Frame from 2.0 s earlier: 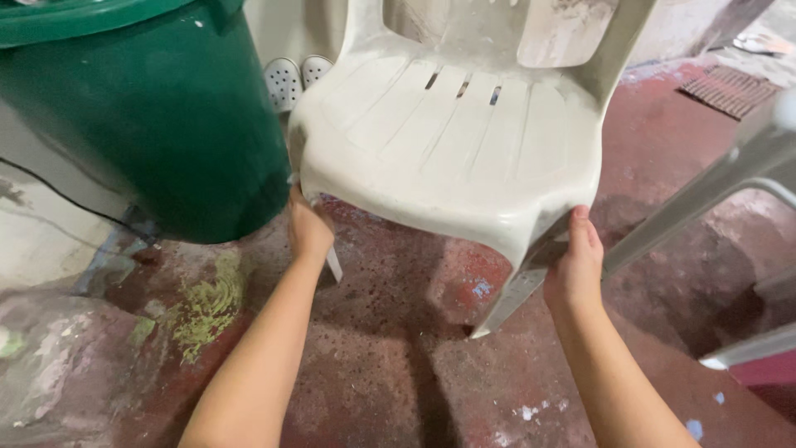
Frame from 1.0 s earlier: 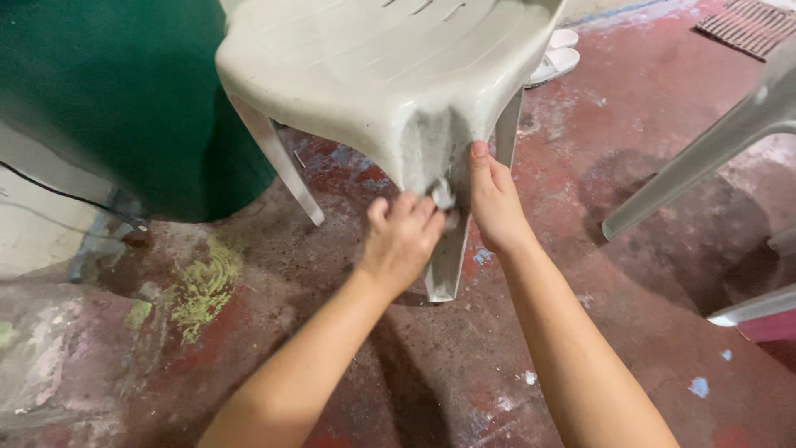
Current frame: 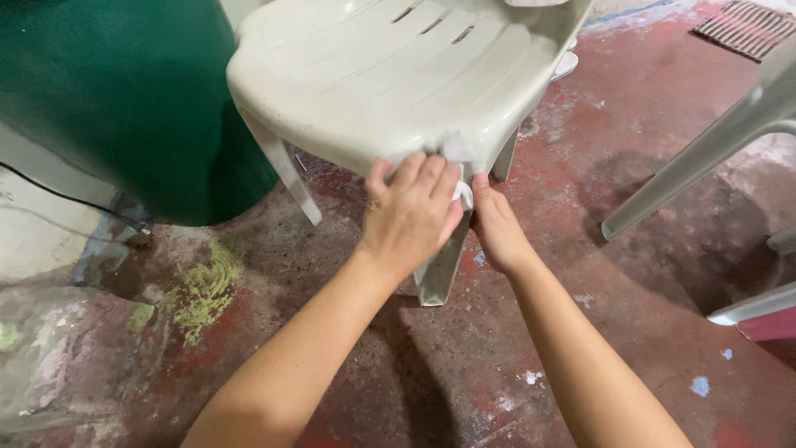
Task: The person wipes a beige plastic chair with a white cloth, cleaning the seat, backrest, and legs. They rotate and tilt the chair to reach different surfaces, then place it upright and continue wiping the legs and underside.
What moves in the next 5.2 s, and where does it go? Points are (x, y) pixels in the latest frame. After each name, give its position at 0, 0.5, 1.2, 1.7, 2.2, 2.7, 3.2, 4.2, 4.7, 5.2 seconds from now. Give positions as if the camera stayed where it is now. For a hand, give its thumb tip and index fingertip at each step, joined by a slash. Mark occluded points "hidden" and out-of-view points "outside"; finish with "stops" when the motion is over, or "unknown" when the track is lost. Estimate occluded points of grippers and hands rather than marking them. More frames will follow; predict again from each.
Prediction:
beige plastic chair: (400, 77) (405, 74) (330, 28) (296, 7) (304, 5) (325, 6) (309, 7) (344, 110) (337, 75) (325, 75)
white wiping cloth: (459, 168) (462, 195) (352, 89) (349, 137) (282, 46) outside (304, 91) (430, 291) (356, 135) (427, 274)
left hand: (457, 203)/(453, 180) (442, 222)/(453, 208) (357, 140)/(357, 103) (331, 165)/(340, 146) (274, 97)/(282, 61) (295, 57)/outside (285, 150)/(289, 93) (442, 329)/(447, 315) (350, 153)/(370, 146) (428, 292)/(438, 283)
right hand: (484, 177)/(447, 196) (477, 212)/(444, 219) (413, 169)/(392, 181) (401, 151)/(377, 151) (396, 157)/(389, 145) (399, 157)/(392, 143) (396, 174)/(388, 158) (425, 191)/(402, 201) (430, 195)/(396, 209) (441, 188)/(388, 220)

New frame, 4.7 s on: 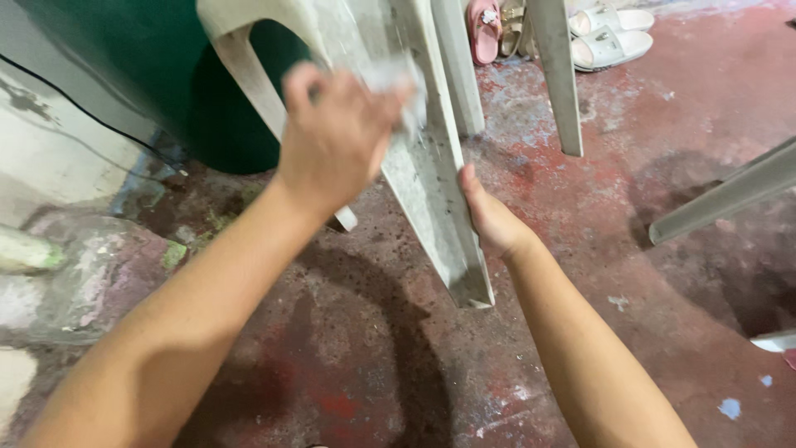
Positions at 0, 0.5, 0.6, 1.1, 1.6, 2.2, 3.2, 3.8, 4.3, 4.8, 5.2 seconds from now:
beige plastic chair: (386, 31) (373, 30) (372, 32) (362, 9) outside outside outside outside outside outside outside
white wiping cloth: (400, 93) (458, 248) (453, 245) (437, 208) (344, 10) outside outside outside outside outside outside
left hand: (393, 113)/(414, 107) (457, 265)/(469, 258) (440, 243)/(450, 242) (405, 242)/(433, 214) (347, 85)/(351, 16) outside outside outside outside outside (219, 29)/outside
right hand: (470, 167)/(432, 180) (482, 160)/(423, 191) (477, 167)/(427, 187) (467, 165)/(420, 185) (460, 162)/(418, 180) (450, 160)/(416, 177) (414, 119)/(403, 97) (416, 117)/(403, 95) (417, 112)/(403, 88) (418, 130)/(406, 130) (444, 140)/(451, 146)

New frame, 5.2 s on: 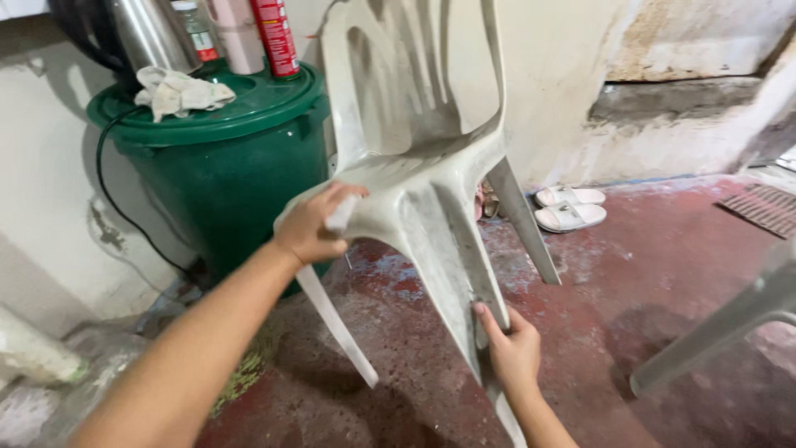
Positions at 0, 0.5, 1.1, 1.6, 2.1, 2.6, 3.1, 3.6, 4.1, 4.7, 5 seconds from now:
beige plastic chair: (410, 174) (450, 201) (463, 263) (449, 282) (449, 301) (470, 293) (449, 286) (500, 261) (534, 299) (490, 307) (509, 231)
white wiping cloth: (341, 212) (421, 226) (425, 243) (453, 233) (550, 272) (568, 250) (546, 187) (555, 63) (614, 121) (520, 83) (487, 21)
left hand: (348, 241)/(364, 196) (418, 225)/(425, 190) (431, 262)/(426, 225) (459, 250)/(446, 213) (551, 249)/(566, 247) (565, 227)/(601, 219) (537, 170)/(577, 162) (530, 54)/(574, 27) (590, 106)/(619, 99) (498, 78)/(519, 61) (466, 6)/outside
right hand: (481, 310)/(484, 312) (596, 274)/(608, 307) (587, 217)/(612, 235) (473, 304)/(499, 283) (469, 324)/(509, 319) outside outside outside outside outside outside

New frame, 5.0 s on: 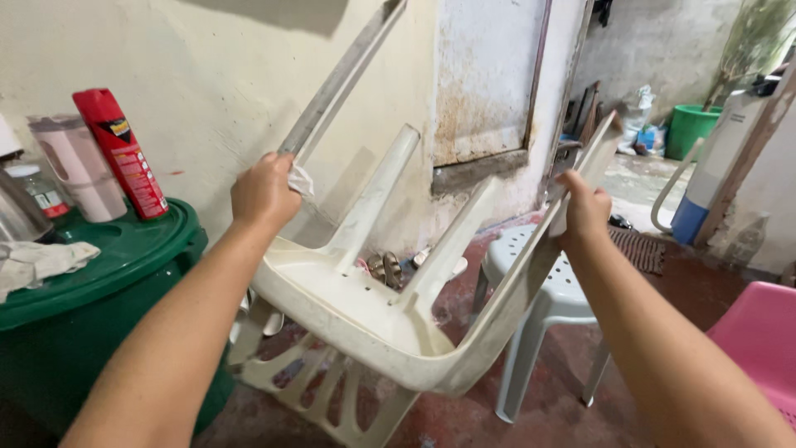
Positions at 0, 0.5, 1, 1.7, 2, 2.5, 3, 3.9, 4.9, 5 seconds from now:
beige plastic chair: (351, 305) (367, 296) (370, 340) (406, 378) (425, 391) (435, 411) (443, 416) (436, 402) stops
white wiping cloth: (301, 182) (273, 249) (327, 332) (405, 420) outside outside outside outside outside outside
left hand: (285, 176)/(292, 159) (267, 255)/(261, 243) (333, 342)/(328, 334) (405, 423)/(403, 402) outside/(446, 447) outside outside outside outside outside
right hand: (560, 177)/(563, 182) (439, 184)/(486, 161) (380, 358)/(425, 325) outside outside outside outside outside outside outside

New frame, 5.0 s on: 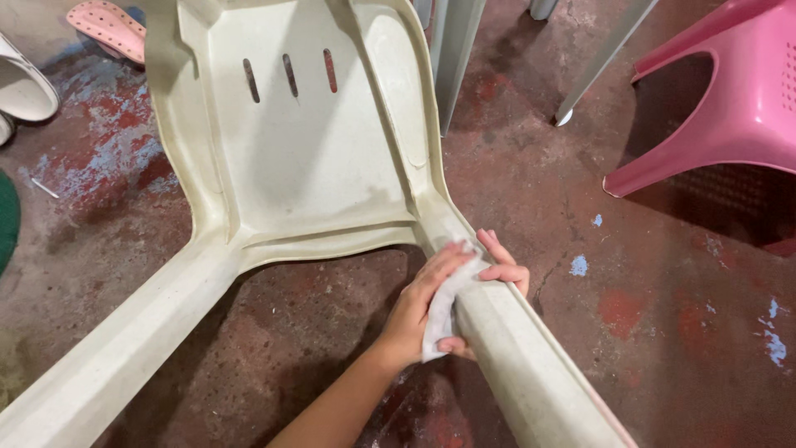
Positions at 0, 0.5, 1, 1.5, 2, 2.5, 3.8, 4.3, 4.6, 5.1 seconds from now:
beige plastic chair: (302, 131) (298, 134) (295, 139) (295, 135) (293, 140) (289, 135) (297, 142) (285, 148) stops
white wiping cloth: (448, 299) (439, 261) (443, 243) (464, 225) (474, 233) (485, 256) (429, 269) (375, 30) (374, 38) (374, 54)
left hand: (451, 289)/(461, 255) (446, 261)/(428, 225) (451, 254)/(443, 224) (474, 248)/(477, 228) (474, 256)/(482, 247) (470, 292)/(486, 272) (427, 269)/(418, 249) (368, 58)/(381, 40) (387, 98)/(379, 60) (389, 82)/(384, 45)
right hand: (441, 345)/(485, 273) (444, 347)/(490, 276) (453, 350)/(490, 255) (449, 331)/(522, 261) (454, 342)/(513, 271) (457, 361)/(516, 255) (487, 301)/(477, 250) (418, 273)/(444, 201) stops

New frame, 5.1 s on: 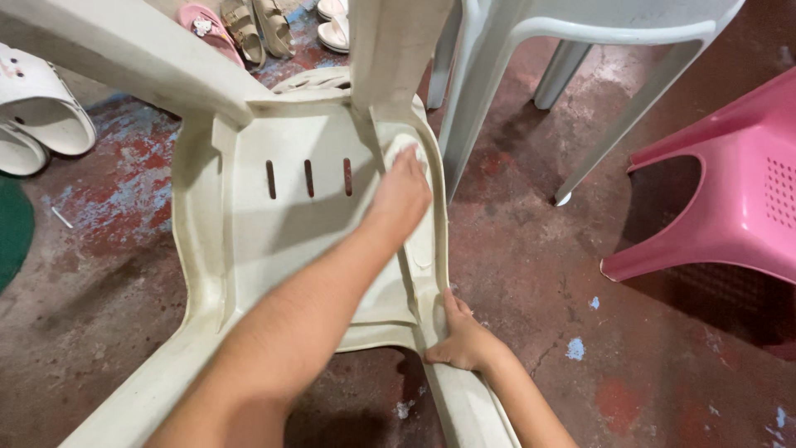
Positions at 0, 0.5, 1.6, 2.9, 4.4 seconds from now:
white wiping cloth: (403, 152) (418, 219) (397, 194) (406, 225) (395, 137)
left hand: (414, 178)/(412, 145) (430, 268)/(436, 229) (407, 234)/(409, 227) (409, 274)/(410, 258) (412, 184)/(407, 175)

